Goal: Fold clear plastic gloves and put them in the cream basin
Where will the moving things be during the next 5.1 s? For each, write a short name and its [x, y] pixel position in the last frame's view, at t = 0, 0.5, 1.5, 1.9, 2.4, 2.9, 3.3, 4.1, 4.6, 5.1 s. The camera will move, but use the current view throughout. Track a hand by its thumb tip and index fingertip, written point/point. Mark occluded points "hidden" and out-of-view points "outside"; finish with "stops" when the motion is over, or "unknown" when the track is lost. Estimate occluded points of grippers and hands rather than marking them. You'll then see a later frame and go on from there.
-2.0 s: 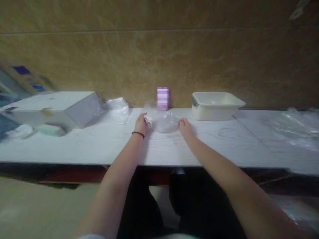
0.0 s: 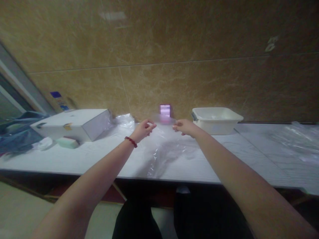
clear plastic glove: [167, 146] [162, 128] [167, 144] stops
left hand: [156, 125]/[154, 126] [155, 113]/[153, 111] [156, 153]/[157, 153] [163, 156]/[164, 157] [185, 175]/[183, 158] stops
right hand: [173, 128]/[173, 129] [173, 113]/[172, 113] [174, 157]/[172, 155] [177, 155]/[173, 150] [163, 150]/[159, 146] [169, 144]/[164, 138] [172, 137]/[168, 131] [177, 139]/[176, 132] [163, 138]/[164, 132] [165, 131]/[167, 126]

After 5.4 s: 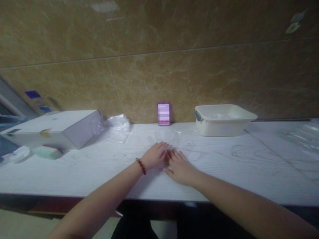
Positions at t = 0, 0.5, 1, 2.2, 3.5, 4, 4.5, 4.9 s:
clear plastic glove: [168, 146] [170, 146] [169, 147] [173, 148] [175, 151] stops
left hand: [166, 152]/[170, 146] [165, 145]/[166, 137] [158, 148]/[157, 137] [184, 166]/[185, 153] [178, 143]/[180, 146] [175, 148]/[174, 145] [172, 148]/[170, 143] [169, 148]/[169, 143]

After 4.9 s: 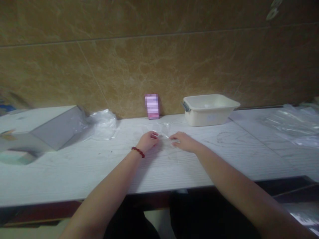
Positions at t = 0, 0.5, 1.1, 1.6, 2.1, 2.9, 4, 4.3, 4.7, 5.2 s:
clear plastic glove: [163, 143] [163, 143] [163, 143] [158, 143] [158, 143] [152, 140] [154, 143] stops
left hand: [158, 141]/[158, 136] [156, 139]/[159, 135] [161, 152]/[165, 148] [133, 132]/[133, 133] [136, 133]/[135, 134] [140, 134]/[139, 124] [140, 136]/[141, 136] [142, 138]/[144, 135] [143, 142]/[144, 136] [145, 137]/[145, 133]
right hand: [173, 144]/[169, 139] [173, 147]/[169, 140] [173, 148]/[169, 139] [173, 145]/[170, 137] [175, 133]/[173, 132] [144, 132]/[141, 124] [155, 137]/[152, 138] [155, 137]/[152, 138] [156, 137]/[153, 138] [157, 133]/[155, 132]

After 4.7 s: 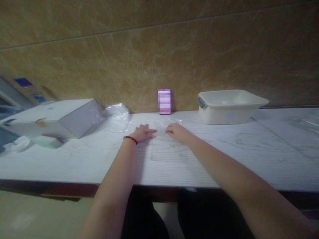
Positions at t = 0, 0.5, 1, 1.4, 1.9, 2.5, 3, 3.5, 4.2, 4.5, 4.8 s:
clear plastic glove: [165, 138] [166, 138] [166, 139] [167, 138] [167, 138] [166, 137] [167, 137] [168, 139] [170, 140] [169, 141] [168, 147]
left hand: [155, 136]/[156, 131] [157, 132]/[157, 128] [157, 135]/[157, 131] [154, 134]/[155, 130] [156, 131]/[157, 129] [158, 133]/[160, 130] [158, 131]/[159, 129] [156, 149]/[158, 148] [159, 152]/[160, 151] [160, 160]/[162, 158] [156, 171]/[160, 163]
right hand: [168, 132]/[165, 133] [169, 128]/[167, 128] [168, 131]/[168, 130] [170, 129]/[170, 128] [179, 125]/[175, 124] [171, 124]/[167, 121] [184, 126]/[179, 123] [182, 159]/[181, 160] [183, 159]/[177, 141] [179, 156]/[169, 150] [181, 162]/[170, 158]

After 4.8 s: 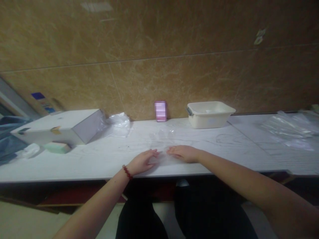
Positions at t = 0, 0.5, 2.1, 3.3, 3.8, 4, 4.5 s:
clear plastic glove: [164, 146] [167, 153] [165, 144] [167, 145] stops
left hand: [156, 164]/[159, 159] [156, 163]/[157, 163] [157, 140]/[155, 137] [158, 142]/[153, 131] [158, 143]/[156, 134] [168, 152]/[169, 143] [175, 161]/[173, 150]
right hand: [174, 156]/[166, 154] [179, 167]/[170, 163] [172, 137]/[172, 137] [171, 135]/[172, 136] [175, 136]/[175, 136] stops

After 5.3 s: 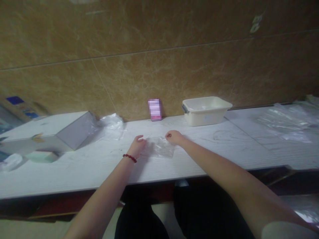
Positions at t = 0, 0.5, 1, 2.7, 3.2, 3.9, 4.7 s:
left hand: [147, 140]/[143, 136] [142, 151]/[140, 147] [146, 149]/[146, 145] [176, 151]/[173, 151] [175, 167]/[174, 154] [175, 169]/[176, 157] [150, 136]/[149, 134]
right hand: [167, 138]/[166, 138] [167, 139]/[167, 138] [168, 139]/[168, 139] [180, 142]/[171, 143] [182, 139]/[174, 138] [164, 144]/[160, 140] [162, 146]/[159, 139]

